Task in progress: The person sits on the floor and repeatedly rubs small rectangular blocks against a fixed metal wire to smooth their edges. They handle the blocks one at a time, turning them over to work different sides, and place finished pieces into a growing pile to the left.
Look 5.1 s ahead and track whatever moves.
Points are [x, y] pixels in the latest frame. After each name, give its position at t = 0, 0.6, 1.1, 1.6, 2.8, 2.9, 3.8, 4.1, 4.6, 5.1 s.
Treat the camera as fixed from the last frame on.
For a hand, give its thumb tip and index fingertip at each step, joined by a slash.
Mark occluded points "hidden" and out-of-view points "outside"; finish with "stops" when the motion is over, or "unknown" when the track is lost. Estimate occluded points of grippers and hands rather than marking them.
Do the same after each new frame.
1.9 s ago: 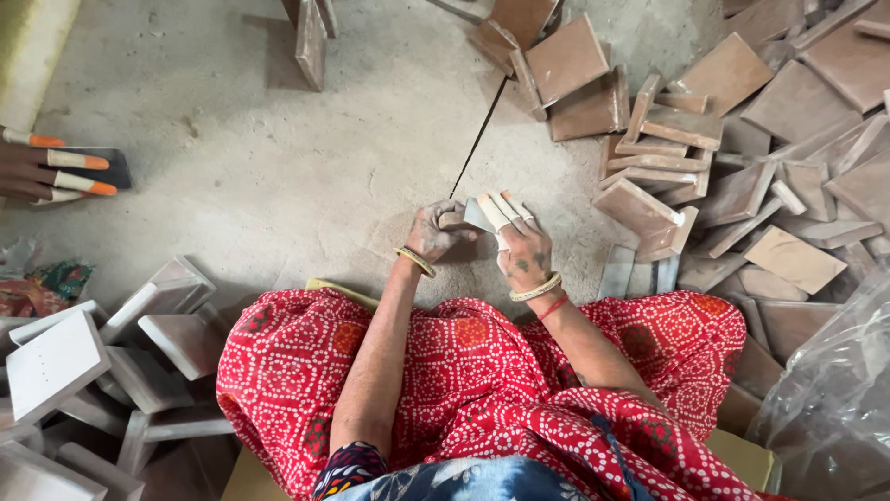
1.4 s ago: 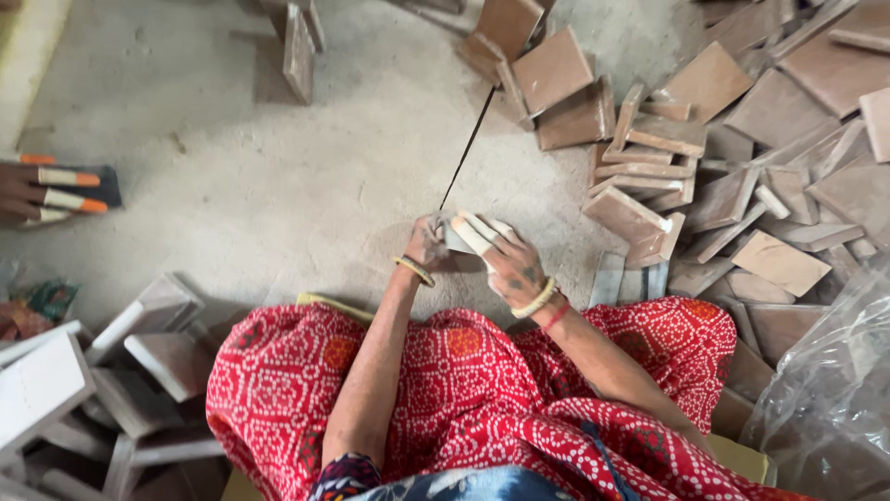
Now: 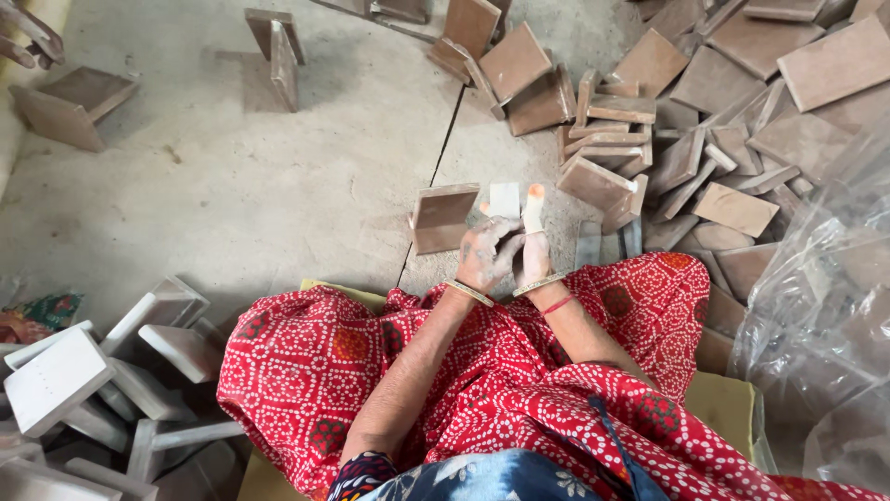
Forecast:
small grey sandpaper piece: [503, 203] [517, 208] [516, 218] [492, 234] [492, 237] [497, 240] [500, 251] [500, 251] [494, 251] [491, 259]
left hand: [521, 239]/[521, 224] [529, 260]/[528, 251] [518, 254]/[515, 246] [506, 274]/[499, 264] [499, 267]/[501, 259] [505, 271]/[504, 261] [425, 300]/[425, 282] [398, 305]/[375, 305] [390, 317]/[373, 307] [391, 343]/[381, 335]
right hand: [525, 204]/[494, 208] [529, 219]/[502, 217] [537, 219]/[523, 208] [521, 252]/[523, 225] [508, 235]/[484, 235] [509, 240]/[487, 242] [502, 220]/[478, 230] [498, 227]/[476, 227] [495, 227]/[476, 233] [491, 236]/[475, 242]

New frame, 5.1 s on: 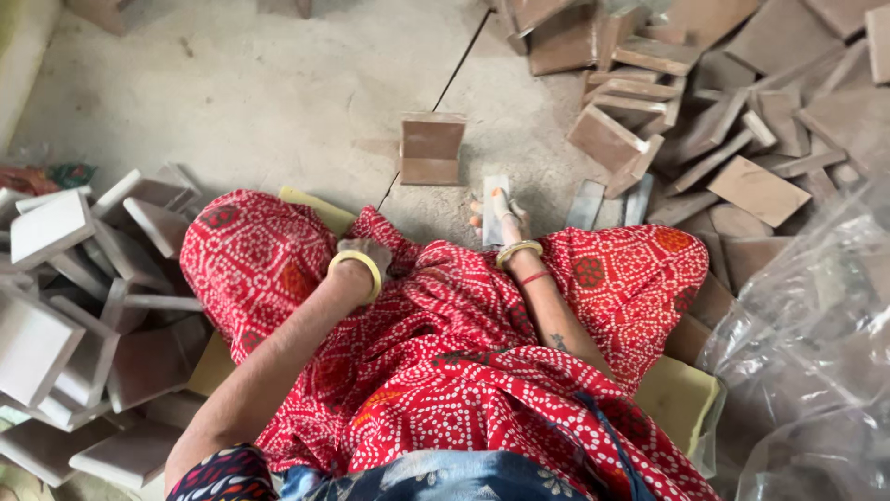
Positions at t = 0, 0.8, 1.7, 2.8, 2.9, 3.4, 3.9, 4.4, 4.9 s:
brown wooden T-shaped stand: [431, 150] [438, 150] [439, 181] [428, 180] [430, 185] [436, 196] [435, 195] [430, 189] [441, 188]
small grey sandpaper piece: [495, 209] [521, 195] [469, 171] [451, 176] [450, 181] [442, 182] [440, 180] [441, 165] [440, 158]
left hand: [380, 271]/[373, 262] [457, 160]/[451, 146] [467, 197]/[471, 176] [455, 209]/[466, 190] [460, 211]/[467, 198] [460, 219]/[464, 207] [460, 224]/[469, 201] [474, 197]/[477, 163] [475, 200]/[480, 180]
right hand: [498, 184]/[484, 188] [519, 199]/[521, 187] [466, 188]/[467, 154] [454, 199]/[452, 171] [459, 201]/[459, 174] [457, 204]/[454, 180] [462, 205]/[464, 183] [458, 176]/[452, 156] [451, 176]/[442, 147]

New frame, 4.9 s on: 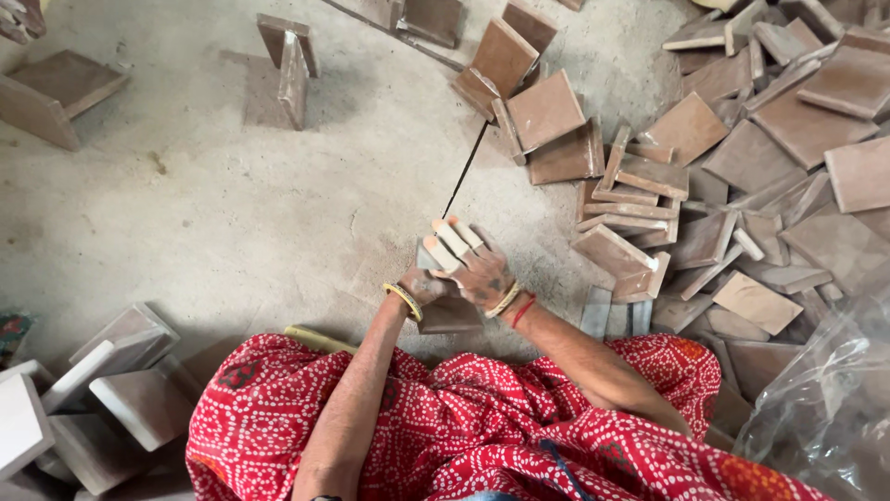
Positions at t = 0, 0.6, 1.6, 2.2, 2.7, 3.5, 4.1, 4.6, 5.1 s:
brown wooden T-shaped stand: [448, 299] [449, 307] [451, 287] [452, 287] [460, 290] [446, 279] [437, 292] [446, 289] [453, 282]
small grey sandpaper piece: [434, 255] [450, 260] [477, 257] [468, 251] [473, 255] [468, 254] [430, 256] [451, 250] [467, 256]
left hand: [468, 292]/[470, 268] [462, 301]/[456, 267] [465, 293]/[469, 261] [464, 293]/[466, 263] [469, 291]/[471, 268] [458, 282]/[457, 265] [454, 266]/[457, 258] [460, 275]/[460, 263] [463, 285]/[461, 271]
right hand: [445, 271]/[437, 246] [458, 273]/[451, 250] [474, 268]/[467, 244] [471, 263]/[463, 246] [482, 266]/[484, 244] [494, 271]/[488, 249] [442, 271]/[441, 247] [462, 267]/[459, 247] [483, 270]/[476, 252]

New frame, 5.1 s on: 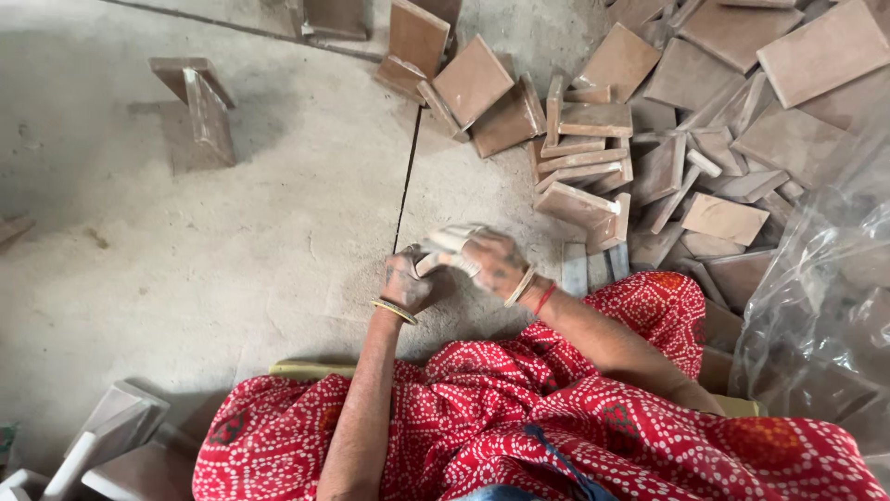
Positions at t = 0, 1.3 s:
brown wooden T-shaped stand: [434, 273] [434, 293]
small grey sandpaper piece: [439, 245] [419, 239]
right hand: [459, 254]/[447, 238] [429, 258]/[422, 244]

